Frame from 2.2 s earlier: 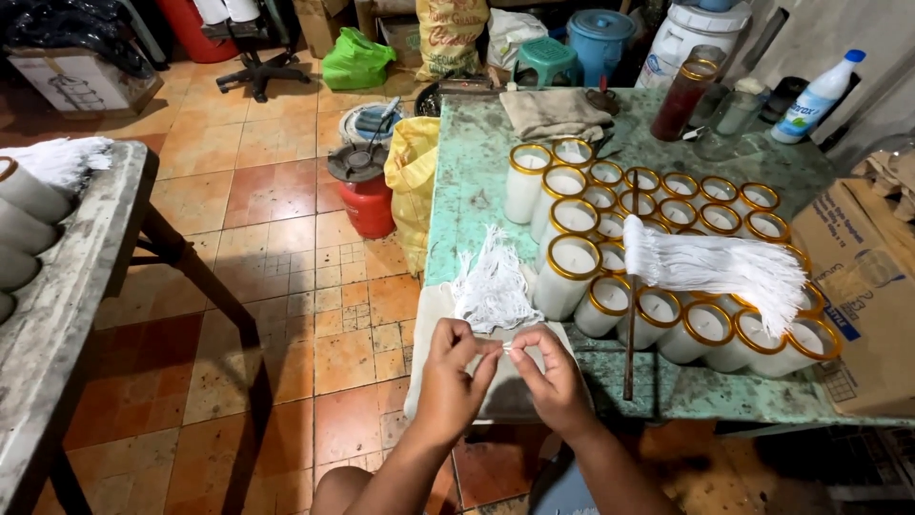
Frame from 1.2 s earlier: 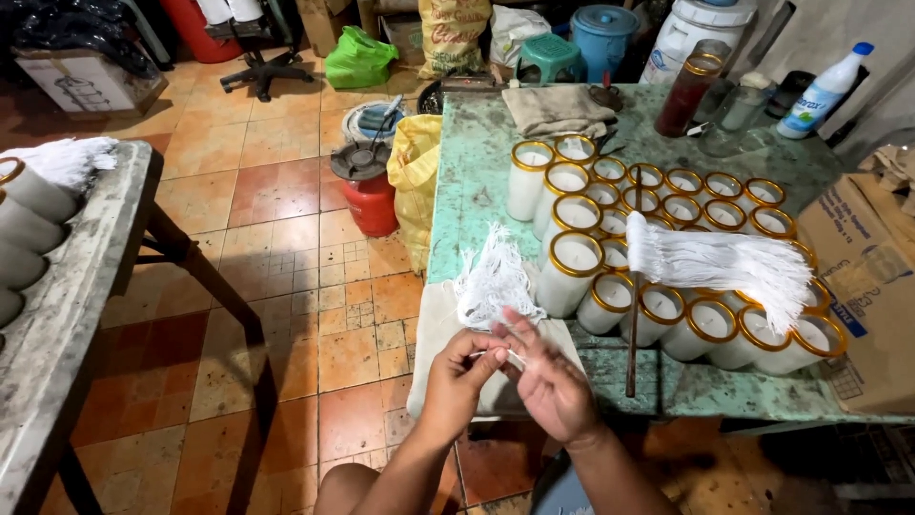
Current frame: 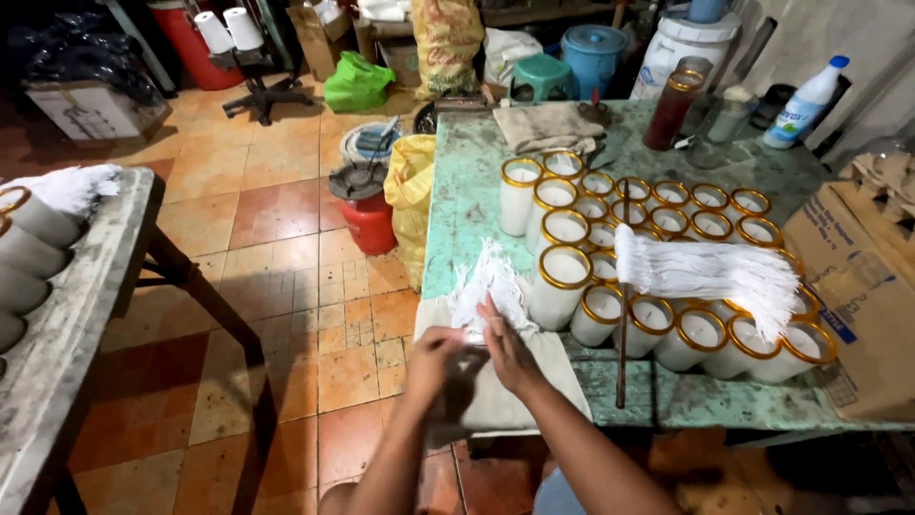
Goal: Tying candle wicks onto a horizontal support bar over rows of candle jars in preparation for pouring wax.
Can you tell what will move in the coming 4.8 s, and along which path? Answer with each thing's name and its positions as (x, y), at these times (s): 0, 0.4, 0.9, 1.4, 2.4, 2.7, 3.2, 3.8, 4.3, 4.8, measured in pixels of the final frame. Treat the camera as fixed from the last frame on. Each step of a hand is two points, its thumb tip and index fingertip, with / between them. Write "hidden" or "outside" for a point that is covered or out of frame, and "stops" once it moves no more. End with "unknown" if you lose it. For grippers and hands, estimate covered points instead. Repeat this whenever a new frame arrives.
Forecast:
bunch of knotted white wicks: hidden hidden hidden (540, 410) (560, 416) stops
white wick string: hidden (261, 363) (236, 417) (501, 367) (530, 376) (531, 376) (533, 379) (526, 376) (528, 376) (508, 372)
left hand: (459, 339)/(457, 339) (116, 409)/(129, 405) (368, 347)/(384, 340) (446, 338)/(449, 341) (426, 355)/(425, 351) (475, 356)/(477, 366) (471, 362)/(460, 356) (459, 373)/(454, 369) (465, 354)/(464, 356) (430, 360)/(425, 352)
right hand: (487, 328)/(485, 295) (473, 330)/(474, 300) (499, 352)/(503, 313) (561, 377)/(552, 382) (617, 377)/(609, 373) (622, 373)/(617, 378) (625, 375)/(615, 376) (625, 376)/(617, 376) (628, 377)/(629, 387) (595, 390)/(609, 380)

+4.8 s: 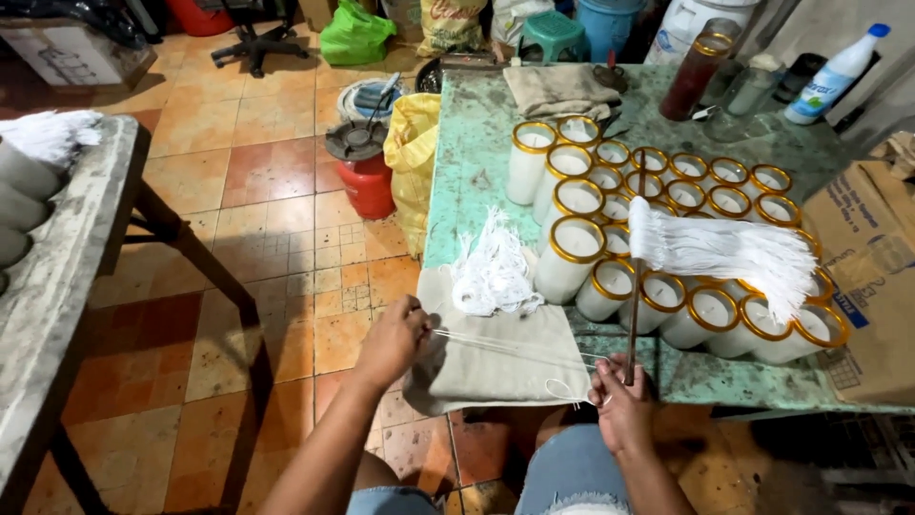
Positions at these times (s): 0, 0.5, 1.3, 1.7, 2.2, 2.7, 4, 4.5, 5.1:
bunch of knotted white wicks: (566, 392) (551, 345) (504, 370) (480, 384) (492, 393) (517, 372) (538, 309) (516, 306) (493, 303)
white wick string: (512, 348) (477, 371) (509, 369) (483, 339) (492, 339) (498, 335) hidden hidden hidden
left hand: (433, 333)/(428, 325) (435, 336)/(443, 328) (502, 364)/(502, 361) (476, 334)/(478, 331) (486, 342)/(488, 344) (486, 341)/(487, 339) (492, 318)/(482, 317) (485, 322)/(480, 320) (66, 393)/(52, 421)
right hand: (600, 367)/(614, 359) (509, 356)/(526, 325) (491, 351)/(475, 350) (491, 341)/(489, 340) (496, 341)/(501, 337) (525, 328)/(511, 319) (516, 312)/(518, 281) (494, 304)/(470, 295) (496, 306)/(475, 290)

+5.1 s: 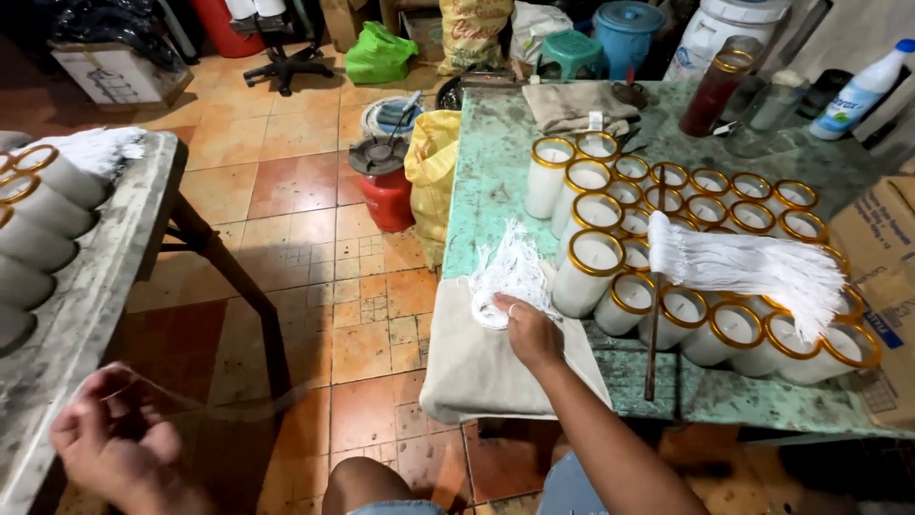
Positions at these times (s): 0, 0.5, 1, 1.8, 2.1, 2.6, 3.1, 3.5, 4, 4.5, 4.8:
bunch of knotted white wicks: (512, 310) (546, 356) (581, 405) (590, 413) (591, 414) (583, 411) (553, 363) (525, 439) (547, 345) (555, 351) (552, 343)
white wick string: (214, 406) (392, 373) (523, 349) (532, 358) (533, 358) (511, 356) (510, 363) (532, 380) (506, 339) (506, 337) (515, 338)
left hand: (113, 383)/(101, 407) (513, 335)/(514, 332) (457, 338)/(457, 340) (457, 358)/(462, 358) (468, 340)/(466, 341) (437, 323)/(423, 323) (510, 361)/(510, 358) (521, 371)/(523, 368) (500, 347)/(499, 341) (506, 343)/(503, 340) (508, 341)/(506, 335)
right hand: (515, 313)/(494, 298) (496, 348)/(498, 334) (617, 355)/(619, 365) (624, 365)/(624, 369) (619, 368)/(620, 367) (590, 378)/(593, 374) (515, 358)/(512, 360) (505, 361)/(495, 362) (510, 340)/(508, 339) (509, 343)/(509, 340) (538, 327)/(531, 333)

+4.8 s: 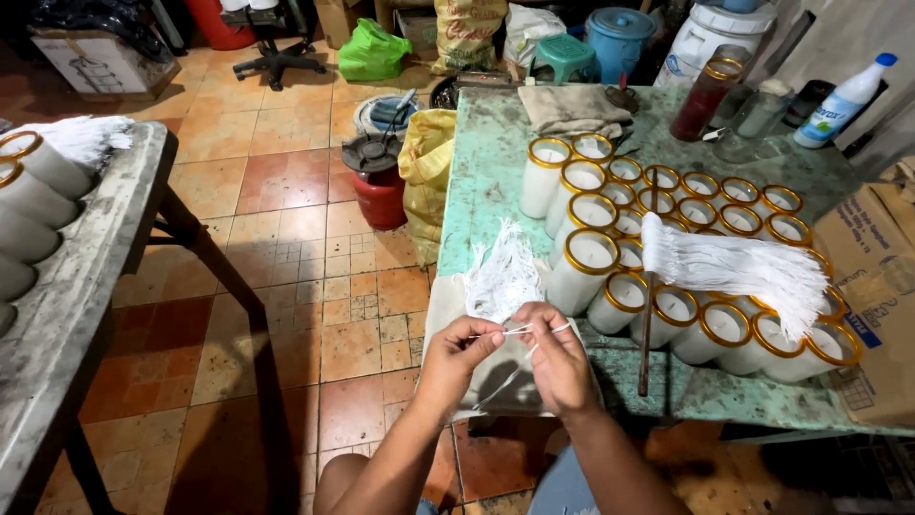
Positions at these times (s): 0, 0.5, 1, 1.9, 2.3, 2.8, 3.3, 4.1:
bunch of knotted white wicks: (550, 335) (525, 351) (656, 336) (567, 361) (560, 367) (592, 379) (596, 391) (599, 392)
white wick string: hidden hidden hidden (488, 349) (515, 371) (507, 370) (548, 373) (516, 370)
left hand: (507, 334)/(505, 327) (516, 351)/(514, 346) (482, 347)/(483, 346) (481, 345)/(485, 340) (502, 372)/(504, 383) (433, 337)/(444, 334) (514, 351)/(517, 353) (449, 361)/(448, 360)
right hand: (537, 319)/(530, 325) (486, 382)/(490, 348) (607, 295)/(635, 285) (504, 323)/(507, 320) (528, 369)/(522, 371) (582, 376)/(583, 385) (596, 370)/(598, 379) (608, 361)/(612, 378)

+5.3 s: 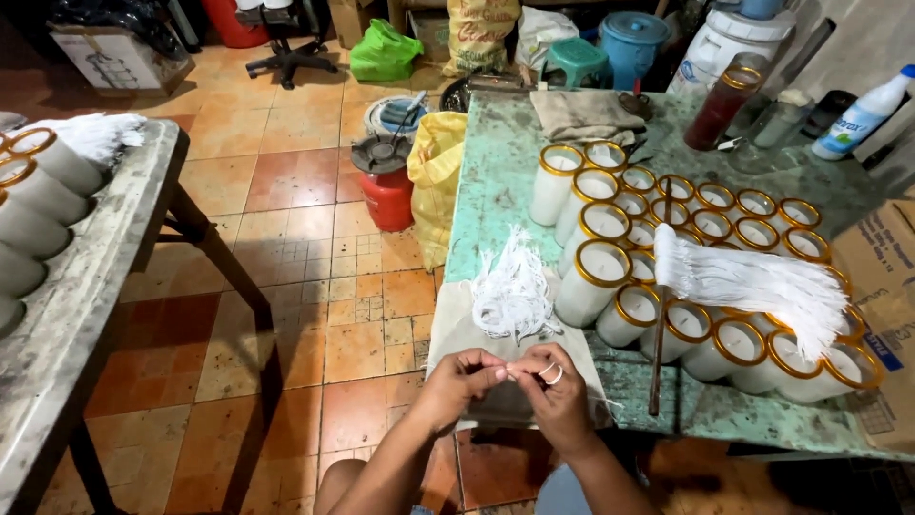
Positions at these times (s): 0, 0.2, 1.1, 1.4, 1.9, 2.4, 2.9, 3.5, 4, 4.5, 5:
bunch of knotted white wicks: (552, 373) (554, 373) (545, 359) (551, 356) (562, 355) (531, 378) (556, 373) (599, 389) (609, 401) (583, 389) (588, 404)
white wick string: (508, 372) (511, 373) (505, 353) (514, 362) (514, 360) hidden hidden hidden hidden hidden hidden
left hand: (505, 374)/(505, 370) (508, 375)/(511, 366) (497, 353)/(498, 345) (505, 368)/(506, 363) (505, 362)/(504, 362) (505, 360)/(509, 358) (510, 373)/(513, 381) (487, 332)/(484, 332) (126, 389)/(126, 380) (522, 373)/(525, 370) (452, 340)/(463, 339)
right hand: (514, 371)/(510, 368) (518, 368)/(515, 367) (509, 361)/(509, 362) (522, 357)/(515, 357) (533, 351)/(527, 361) (520, 377)/(505, 355) (648, 315)/(607, 284) (511, 325)/(495, 313) (520, 328)/(516, 315) (523, 390)/(519, 375) (597, 370)/(591, 366)

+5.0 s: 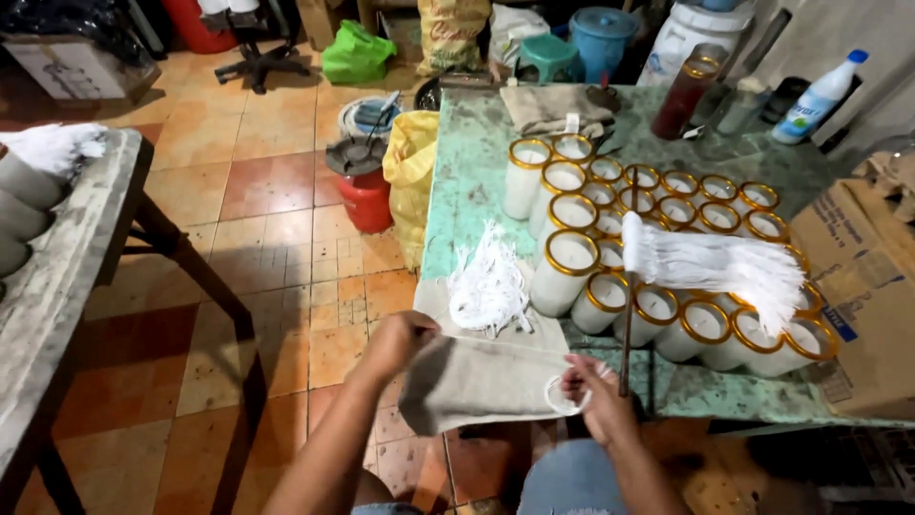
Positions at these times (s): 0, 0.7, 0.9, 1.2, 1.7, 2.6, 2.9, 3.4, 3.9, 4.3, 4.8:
bunch of knotted white wicks: (568, 395) (565, 384) (569, 415) (583, 408) (583, 408) (586, 409) (525, 390) (524, 384) (494, 380) (505, 351) (510, 345)
white wick string: (500, 345) (524, 383) (520, 384) (518, 368) (523, 367) (492, 365) (487, 375) (476, 379) (463, 356) stops
left hand: (430, 339)/(441, 338) (522, 392)/(528, 377) (473, 362)/(486, 380) (428, 345)/(428, 346) (462, 369)/(466, 370) (410, 350)/(408, 342) (467, 365)/(478, 362) (475, 380)/(475, 379) (459, 354)/(460, 357) stops
right hand: (575, 361)/(569, 358) (539, 381)/(529, 382) (582, 375)/(572, 374) (621, 380)/(613, 375) (624, 381)/(615, 378) (596, 389)/(600, 386) (498, 391)/(495, 392) (486, 381)/(483, 374) (473, 362)/(472, 358) (478, 351)/(473, 355) (483, 342)/(478, 352)

